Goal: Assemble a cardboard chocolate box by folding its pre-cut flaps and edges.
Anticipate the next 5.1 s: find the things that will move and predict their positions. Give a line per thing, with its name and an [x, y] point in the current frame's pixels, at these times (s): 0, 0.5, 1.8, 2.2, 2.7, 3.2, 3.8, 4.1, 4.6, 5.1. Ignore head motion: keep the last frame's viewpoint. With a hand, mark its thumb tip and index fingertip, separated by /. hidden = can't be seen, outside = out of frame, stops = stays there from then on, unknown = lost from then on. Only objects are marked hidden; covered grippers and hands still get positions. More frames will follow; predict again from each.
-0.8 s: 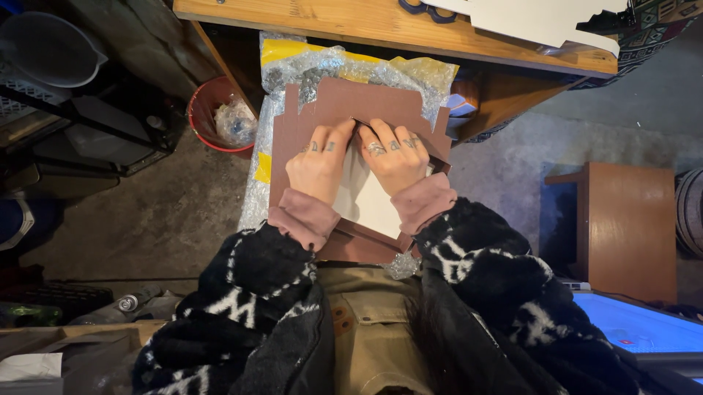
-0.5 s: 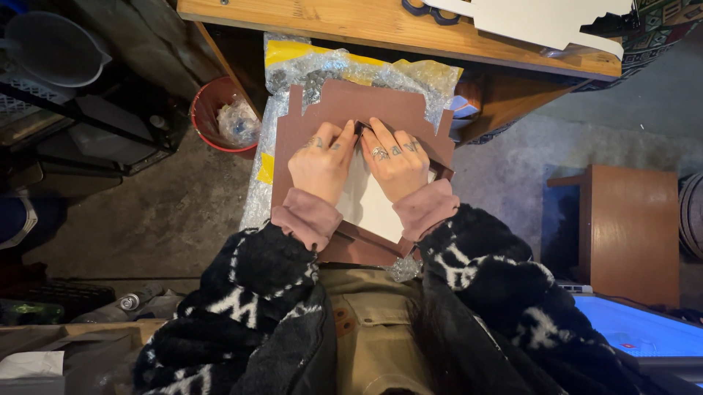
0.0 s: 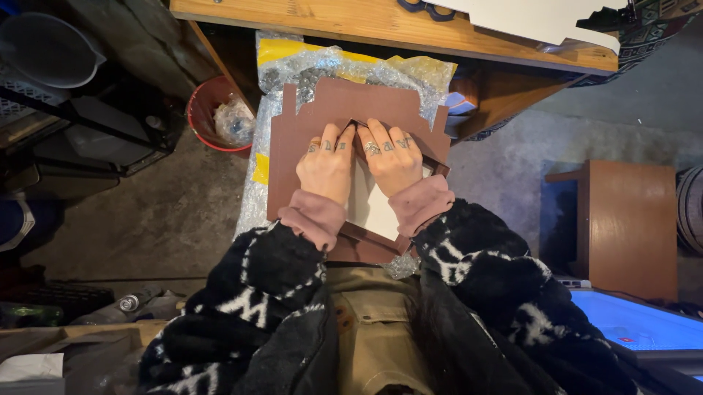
brown folded chocolate box lid: [371, 191] [373, 191] [370, 192] [380, 187] [389, 194] [391, 196] [377, 179] [410, 152] [403, 124] [394, 132]
left hand: [343, 139]/[350, 130] [347, 139]/[349, 135] [342, 138]/[341, 137] [348, 140]/[335, 135] [353, 138]/[348, 138] [347, 144]/[343, 150] [324, 134]/[323, 135] [343, 162]/[336, 171] [325, 159]/[325, 155] [333, 180]/[333, 163]
right hand: [362, 133]/[364, 129] [362, 128]/[370, 132] [356, 123]/[376, 128] [420, 156]/[436, 156] [452, 166]/[457, 168] [465, 168]/[459, 159] [439, 178]/[438, 179] [478, 170]/[469, 178] [438, 181]/[446, 192] [446, 186]/[447, 195]

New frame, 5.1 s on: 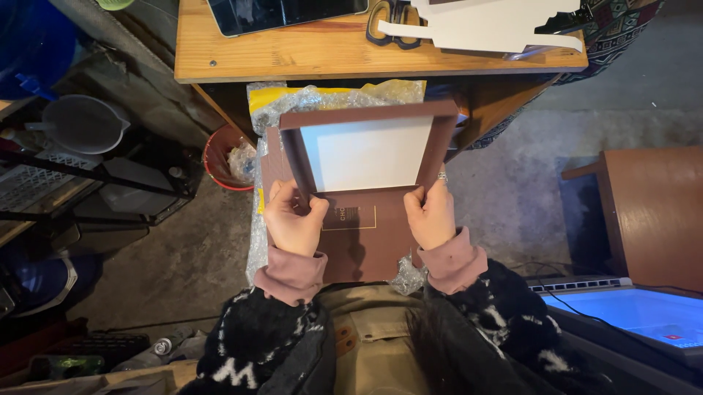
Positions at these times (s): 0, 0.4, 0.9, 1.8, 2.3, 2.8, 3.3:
brown folded chocolate box lid: [368, 150] [384, 203] [375, 167] outside outside outside outside
flat brown pre-cut cardboard sheet: [348, 203] [348, 203] [348, 203] [348, 203] [348, 203] [366, 200] [374, 195]
left hand: [314, 200]/[312, 185] [290, 195]/[325, 178] [315, 191]/[310, 160] [240, 170]/[237, 142] [245, 178]/[239, 163] [303, 199]/[277, 183] [311, 201]/[288, 200]
right hand: [425, 194]/[427, 202] [450, 180]/[445, 155] [431, 182]/[439, 142] outside/[551, 45] outside outside [431, 190]/[442, 173]

